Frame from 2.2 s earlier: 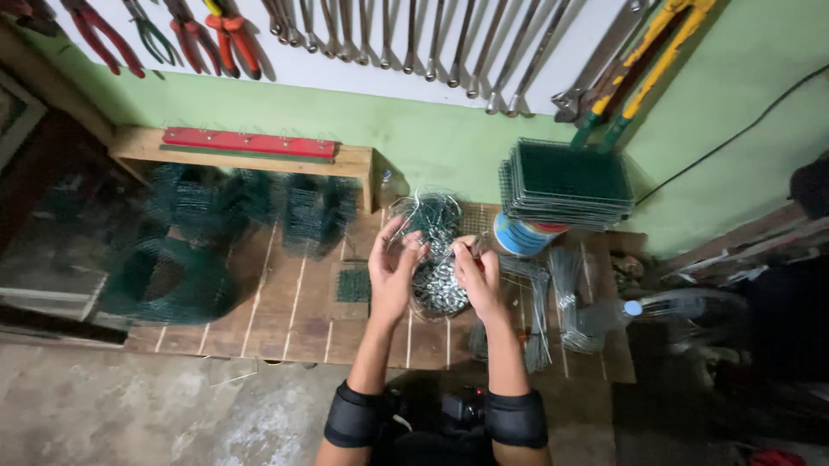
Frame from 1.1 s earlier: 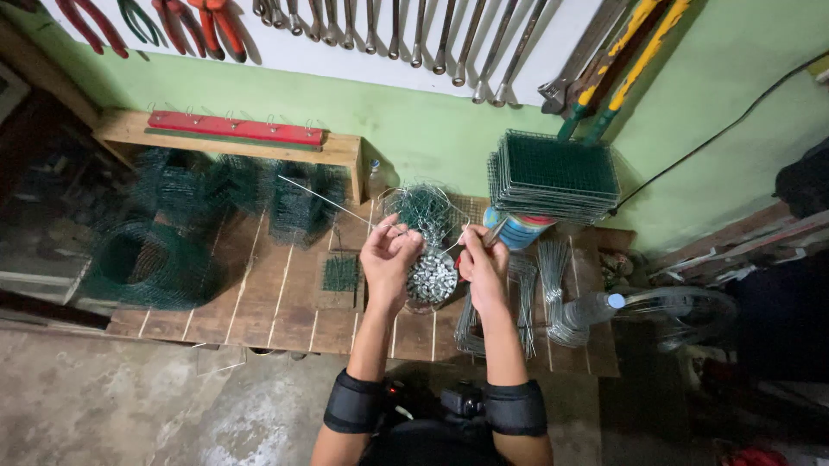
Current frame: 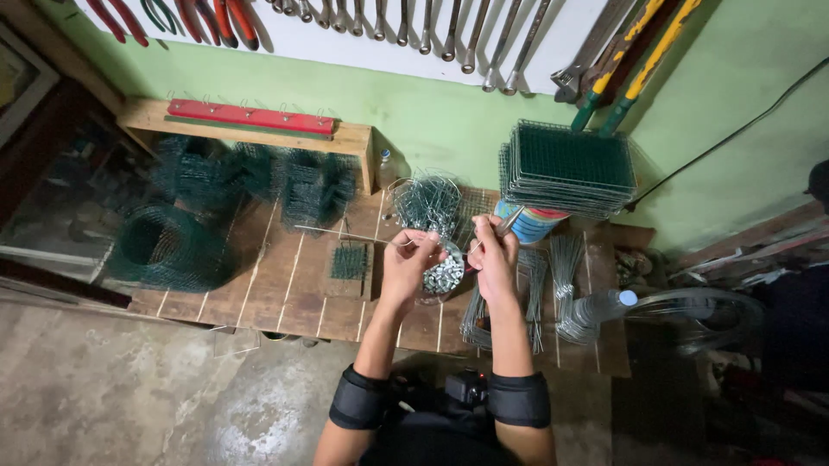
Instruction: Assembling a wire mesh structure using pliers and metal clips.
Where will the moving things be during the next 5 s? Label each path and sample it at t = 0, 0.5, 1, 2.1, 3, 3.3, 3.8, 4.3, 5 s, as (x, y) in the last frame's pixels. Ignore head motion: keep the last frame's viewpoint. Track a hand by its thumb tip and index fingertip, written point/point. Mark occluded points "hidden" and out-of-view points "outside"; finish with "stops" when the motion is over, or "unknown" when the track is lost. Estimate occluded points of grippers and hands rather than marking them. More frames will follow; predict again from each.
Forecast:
red-handled pliers: (496, 234) (490, 229) (479, 233) (456, 246) (452, 249) (453, 250) (475, 207) (430, 200) (378, 230)
bent wire frame with green mesh piece: (421, 238) (420, 237) (412, 231) (401, 225) (402, 224) (402, 222) (410, 214) (371, 189) (339, 177)
left hand: (434, 236)/(432, 241) (429, 237)/(420, 233) (422, 238)/(408, 228) (401, 231)/(388, 215) (405, 234)/(386, 212) (403, 234)/(386, 209) (401, 237)/(390, 209) (362, 217)/(338, 203) (343, 213)/(329, 184)
right hand: (481, 219)/(477, 221) (475, 220)/(471, 217) (455, 228)/(458, 216) (435, 240)/(437, 226) (442, 238)/(438, 230) (440, 240)/(438, 230) (449, 195)/(444, 191) (402, 186)/(403, 182) (359, 212)/(358, 201)

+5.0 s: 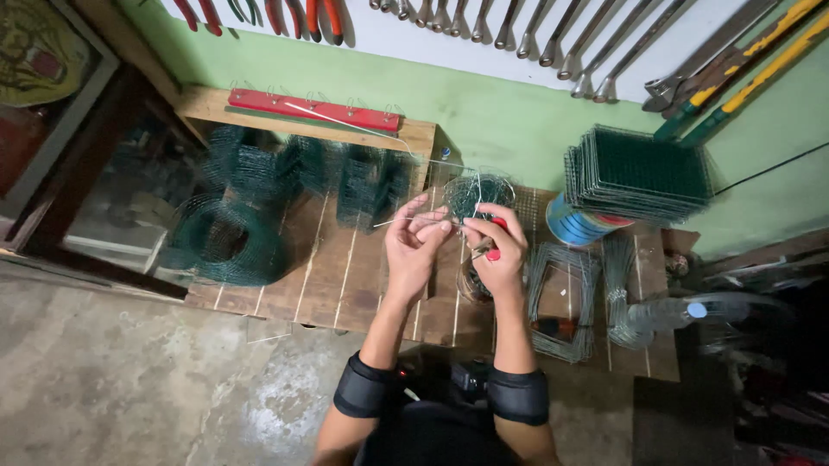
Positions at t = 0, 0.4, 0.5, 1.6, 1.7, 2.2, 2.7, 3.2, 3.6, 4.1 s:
red-handled pliers: (488, 249) (461, 252) (456, 250) (459, 243) (460, 242) (441, 236) (430, 241) stops
bent wire frame with green mesh piece: (444, 192) (422, 197) (419, 195) (403, 203) (403, 208) (399, 188) (387, 200) (382, 197) (382, 205) (382, 194)
left hand: (445, 228)/(427, 196) (429, 230)/(414, 199) (426, 230)/(410, 199) (423, 231)/(415, 213) (423, 232)/(416, 218) (410, 221)/(402, 199) (411, 219)/(392, 203) (408, 216)/(397, 211) (411, 216)/(407, 207) (406, 215)/(399, 205)
right hand: (465, 229)/(470, 219) (445, 235)/(447, 226) (442, 236)/(443, 227) (437, 228)/(440, 225) (437, 229)/(439, 226) (429, 225)/(427, 223) (431, 230)/(421, 226) (427, 228)/(417, 238) (431, 227)/(423, 243) (424, 226)/(417, 236)

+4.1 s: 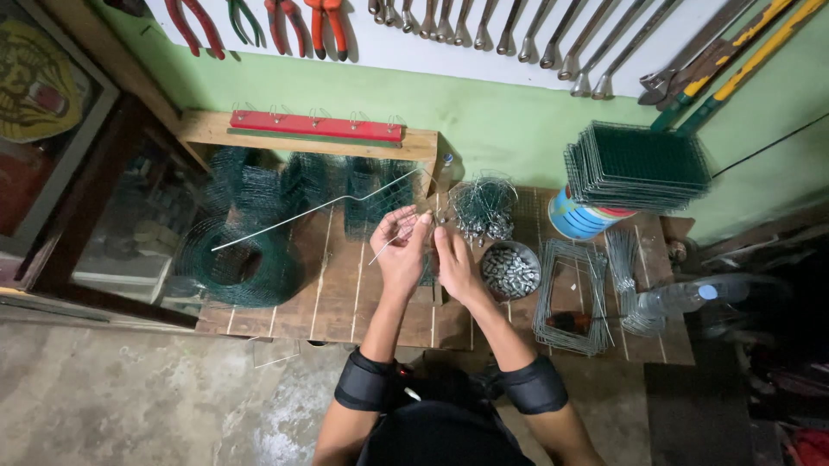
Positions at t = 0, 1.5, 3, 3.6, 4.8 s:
red-handled pliers: (442, 241) (460, 231) (471, 245) (513, 213) (540, 228)
bent wire frame with green mesh piece: (398, 199) (405, 201) (406, 199) (459, 220) (490, 182)
left hand: (425, 218)/(416, 209) (425, 230)/(419, 212) (430, 227)/(418, 207) (446, 253)/(436, 213) (485, 228)/(457, 185)
right hand: (441, 228)/(432, 239) (439, 233)/(451, 218) (456, 235)/(468, 244) (493, 203)/(487, 192) (524, 212)/(518, 221)

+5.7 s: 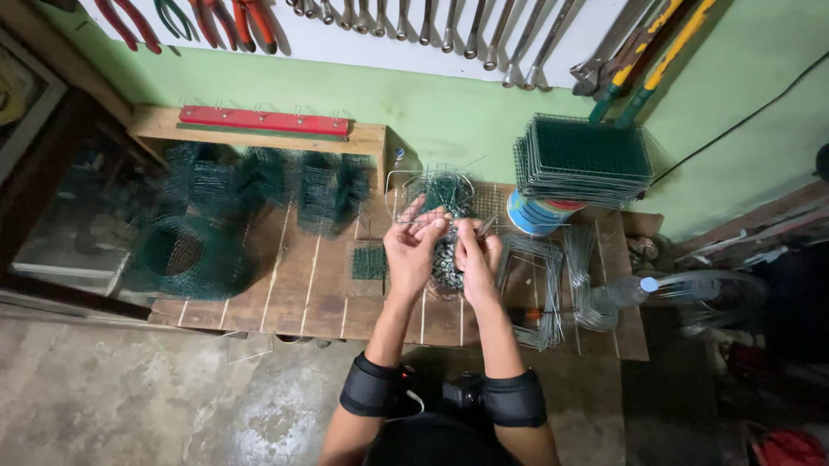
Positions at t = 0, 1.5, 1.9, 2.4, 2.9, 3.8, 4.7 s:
red-handled pliers: (479, 234) (494, 235) (498, 236) (498, 235) (499, 234) (498, 243) (508, 232)
bent wire frame with green mesh piece: (425, 195) (433, 197) (435, 197) (434, 201) (435, 203) (438, 203) (445, 215)
left hand: (439, 223)/(424, 196) (453, 222)/(441, 206) (458, 228)/(443, 206) (461, 228)/(452, 211) (461, 226)/(457, 214) (461, 226)/(459, 218) (472, 233)/(468, 229)
right hand: (464, 224)/(457, 228) (476, 224)/(464, 223) (481, 224)/(468, 226) (480, 223)/(469, 226) (480, 223)/(472, 224) (472, 233)/(473, 228) (483, 225)/(486, 233)

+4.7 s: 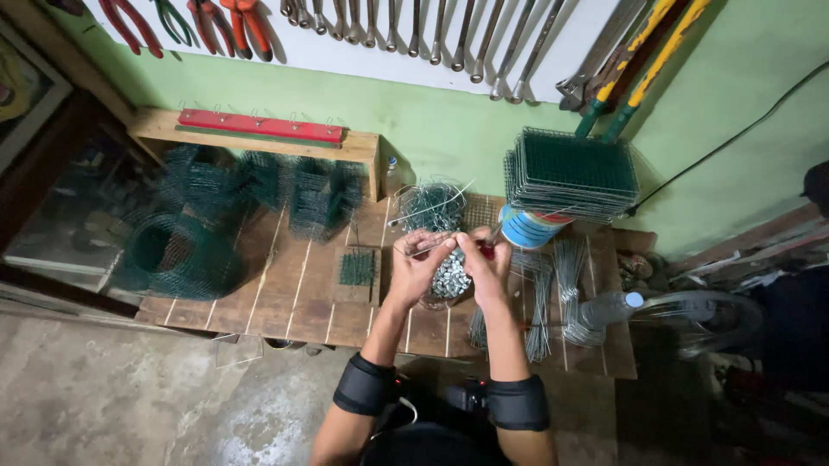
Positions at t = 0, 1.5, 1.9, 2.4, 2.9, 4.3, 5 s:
red-handled pliers: (487, 245) (441, 264) (451, 261) (457, 260) (460, 254) (392, 241) (362, 232)
bent wire frame with green mesh piece: (426, 225) (403, 228) (413, 231) (423, 238) (401, 221) (334, 204) (317, 198)
left hand: (451, 244)/(448, 240) (428, 240)/(424, 231) (437, 242)/(434, 233) (435, 243)/(436, 232) (424, 243)/(425, 231) (359, 228)/(360, 219) (342, 226)/(347, 221)
right hand: (462, 237)/(466, 245) (446, 245)/(432, 265) (456, 245)/(447, 265) (459, 245)/(457, 277) (442, 243)/(454, 238) (375, 233)/(389, 233) (351, 228)/(356, 225)

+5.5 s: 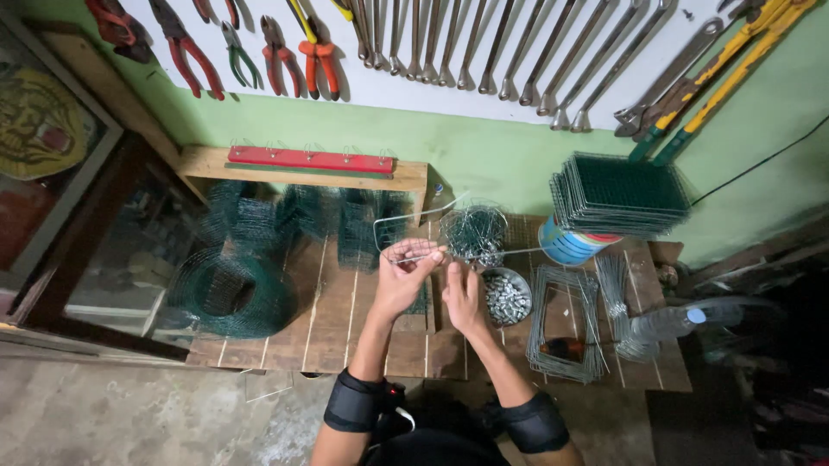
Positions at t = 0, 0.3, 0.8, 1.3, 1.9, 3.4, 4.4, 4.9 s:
red-handled pliers: (456, 272) (452, 275) (446, 277) (454, 279) (451, 277) (473, 250) (464, 252) (465, 260)
bent wire frame with green mesh piece: (409, 237) (408, 243) (406, 244) (407, 258) (410, 247) (424, 238) (419, 244) (414, 244)
left hand: (438, 255)/(437, 248) (441, 259)/(439, 253) (436, 260)/(434, 253) (436, 271)/(435, 269) (439, 261)/(437, 254) (439, 261)/(444, 247) (429, 263)/(437, 251) (428, 263)/(433, 255)
right hand: (454, 263)/(441, 260) (456, 262)/(439, 261) (454, 265)/(440, 283) (450, 274)/(445, 265) (453, 266)/(444, 280) (455, 270)/(465, 252) (447, 271)/(459, 253) (447, 274)/(459, 259)

